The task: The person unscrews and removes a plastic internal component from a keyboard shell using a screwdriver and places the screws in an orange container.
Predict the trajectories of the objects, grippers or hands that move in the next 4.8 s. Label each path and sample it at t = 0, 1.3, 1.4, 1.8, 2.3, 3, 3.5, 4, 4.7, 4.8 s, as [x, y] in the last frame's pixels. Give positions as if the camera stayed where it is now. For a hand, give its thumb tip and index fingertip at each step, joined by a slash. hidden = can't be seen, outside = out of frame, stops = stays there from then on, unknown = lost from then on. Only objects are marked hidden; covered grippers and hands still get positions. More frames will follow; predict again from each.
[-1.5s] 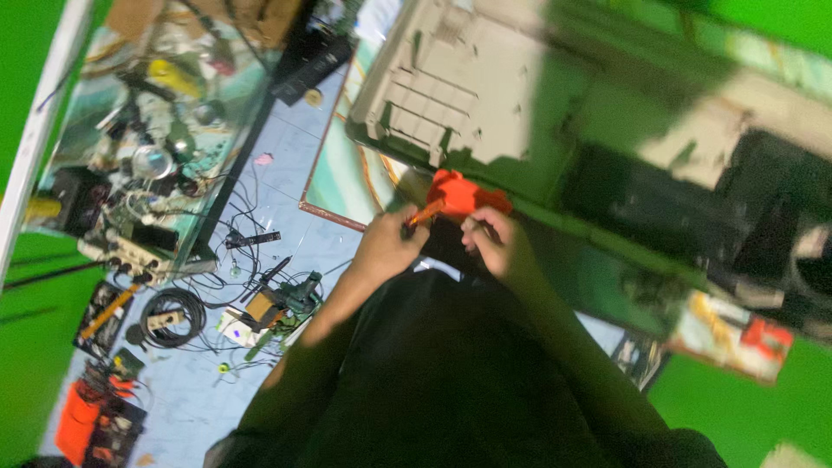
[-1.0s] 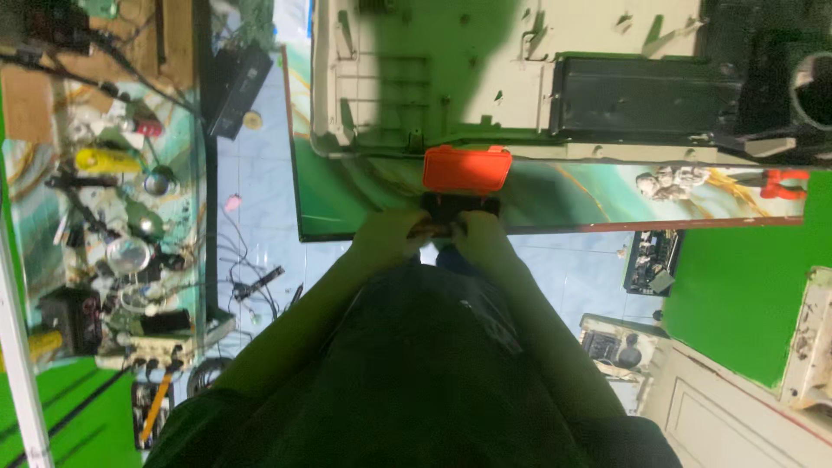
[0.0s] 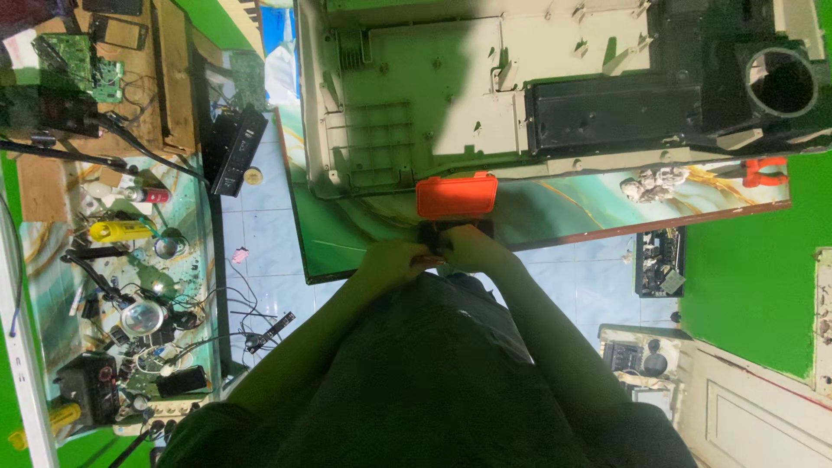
orange-handled screwdriver: [429, 260] [389, 285] [388, 281] [390, 271] [469, 255] [593, 230] [745, 244] [804, 217] outside outside
left hand: [440, 266]/[430, 259] [384, 267]/[389, 257] [380, 264]/[388, 256] [383, 254]/[387, 251] [397, 231]/[402, 226] [483, 188]/[489, 183] [627, 189]/[629, 189] [654, 146]/[655, 143] [740, 60]/[737, 62] [745, 58]/[740, 58]
right hand: [445, 253]/[443, 254] [403, 275]/[398, 255] [400, 269]/[398, 252] [397, 257]/[399, 243] [420, 260]/[426, 242] [588, 236]/[598, 229] [739, 240]/[737, 239] [798, 208]/[785, 205] outside outside

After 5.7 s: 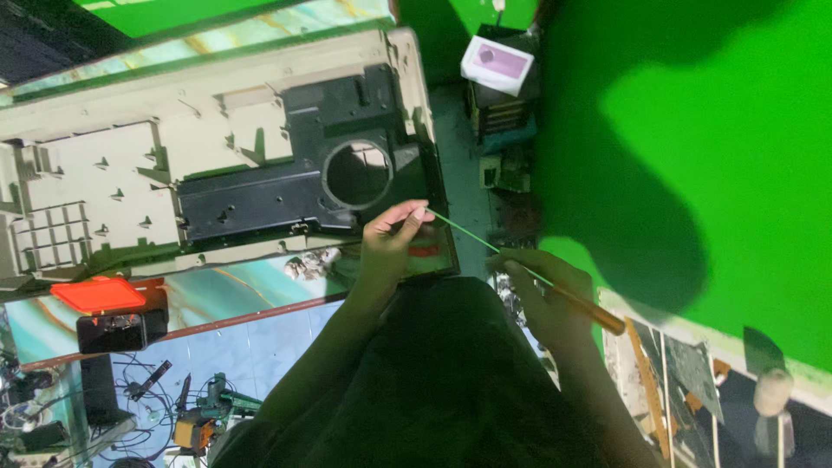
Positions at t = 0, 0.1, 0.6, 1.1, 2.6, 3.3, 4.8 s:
orange-handled screwdriver: [539, 277] [551, 252] [613, 145] [655, 55] outside outside [469, 96]
left hand: [421, 212]/[426, 202] [425, 203]/[431, 194] [483, 157]/[483, 146] [518, 144]/[513, 137] [525, 80]/[524, 74] [528, 75]/[521, 73] [510, 80]/[508, 81]
right hand: [508, 264]/[500, 256] [523, 242]/[514, 235] [579, 144]/[571, 143] [628, 65]/[615, 74] [605, 4]/[602, 6] [590, 8]/[587, 10] [521, 81]/[514, 73]

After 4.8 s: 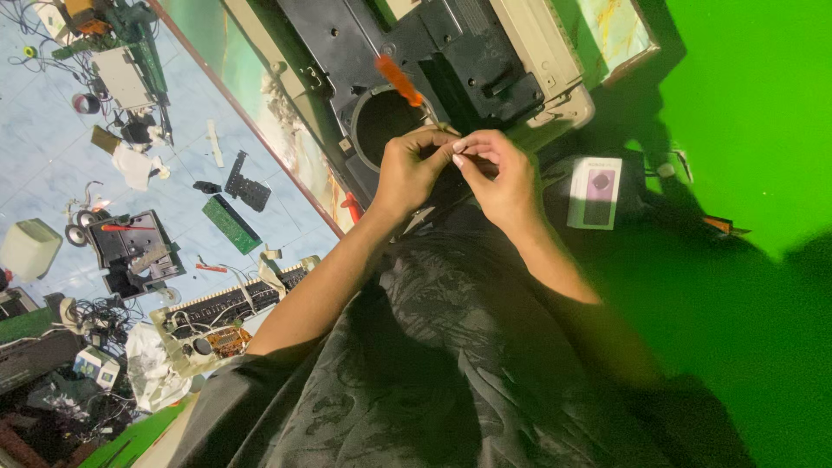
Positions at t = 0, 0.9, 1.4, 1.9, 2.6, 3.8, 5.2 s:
orange-handled screwdriver: [419, 104] [353, 97] [433, 106] [423, 106] [436, 117] [445, 133] [442, 132]
left hand: [456, 146]/[457, 142] [414, 120]/[403, 127] [434, 146]/[416, 132] [424, 153]/[411, 128] [423, 163]/[415, 131] [426, 164]/[424, 136] [431, 160]/[427, 146]
right hand: [459, 160]/[464, 147] [471, 150]/[477, 140] [468, 164]/[466, 151] [472, 170]/[464, 157] [477, 170]/[471, 164] [480, 166]/[472, 158] [467, 161]/[478, 161]

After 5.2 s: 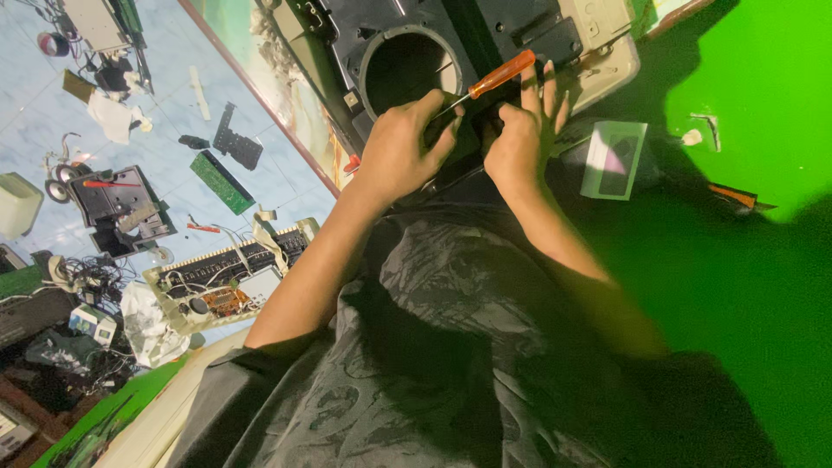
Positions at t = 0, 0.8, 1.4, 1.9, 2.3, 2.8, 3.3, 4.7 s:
orange-handled screwdriver: [469, 95] [469, 95] [528, 139] [545, 206] [525, 227] [503, 226] [507, 223] [515, 215]
left hand: [455, 128]/[451, 111] [457, 117]/[440, 118] [490, 156]/[498, 145] [466, 161]/[478, 112] [477, 172]/[481, 144] [475, 188]/[489, 165] [477, 187]/[488, 163] [476, 182]/[488, 157]
right hand: [488, 127]/[501, 127] [493, 124]/[505, 125] [537, 145]/[536, 111] [545, 227]/[552, 195] [520, 242]/[525, 219] [494, 240]/[500, 215] [496, 234]/[502, 212] [503, 217]/[510, 199]

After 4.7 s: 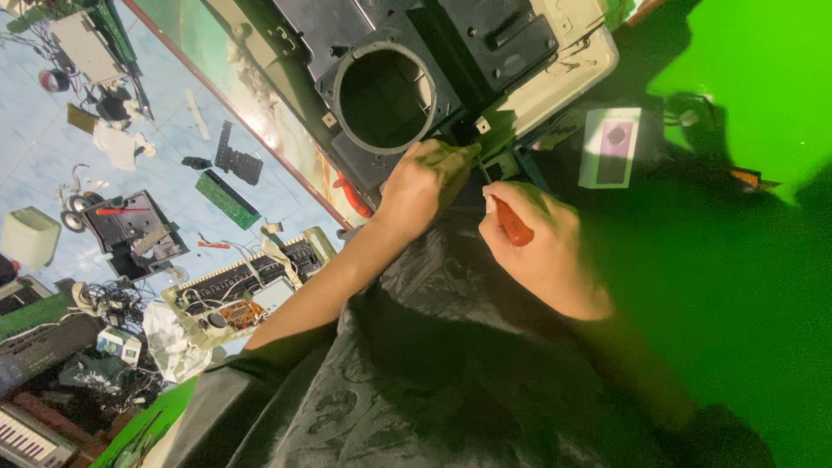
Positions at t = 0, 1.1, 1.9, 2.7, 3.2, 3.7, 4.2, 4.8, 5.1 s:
orange-handled screwdriver: [498, 203] [505, 173] [479, 133] [476, 131] [479, 136] hidden hidden hidden hidden
left hand: [464, 177]/[473, 150] [421, 139]/[434, 104] [461, 146]/[476, 132] [466, 138]/[481, 124] [467, 143]/[484, 133] [474, 143]/[485, 134] [477, 148]/[478, 124] [484, 167]/[491, 147] [494, 156]/[502, 142]
right hand: [487, 207]/[491, 187] [493, 172]/[498, 157] [478, 146]/[468, 123] [469, 147]/[494, 140] [478, 148]/[507, 141] [468, 143]/[493, 135] [484, 150]/[492, 127] [486, 163]/[502, 142] [495, 152]/[514, 136]

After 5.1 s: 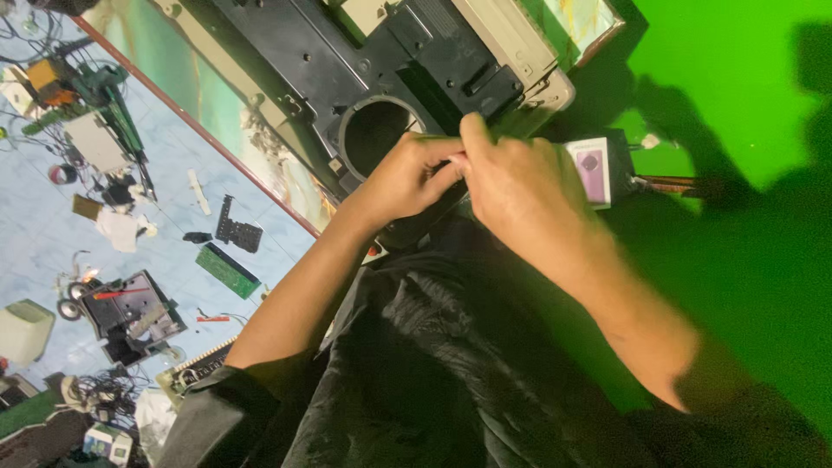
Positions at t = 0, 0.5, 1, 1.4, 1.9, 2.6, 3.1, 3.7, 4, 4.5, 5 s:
left hand: [466, 170]/[472, 158] [466, 159]/[476, 142] [470, 174]/[473, 159] [465, 170]/[473, 155] [464, 167]/[470, 154] [481, 165]/[484, 143] [475, 162]/[479, 149] [479, 170]/[486, 161] [477, 172]/[484, 161] [490, 165]/[495, 152] [489, 163]/[498, 154]
right hand: [464, 160]/[479, 145] [479, 157]/[478, 136] [490, 171]/[479, 143] [471, 165]/[481, 153] [481, 173]/[472, 135] [487, 165]/[493, 153] [498, 169]/[492, 147] [502, 170]/[494, 154] [473, 161]/[482, 149] [510, 170]/[508, 143] unknown

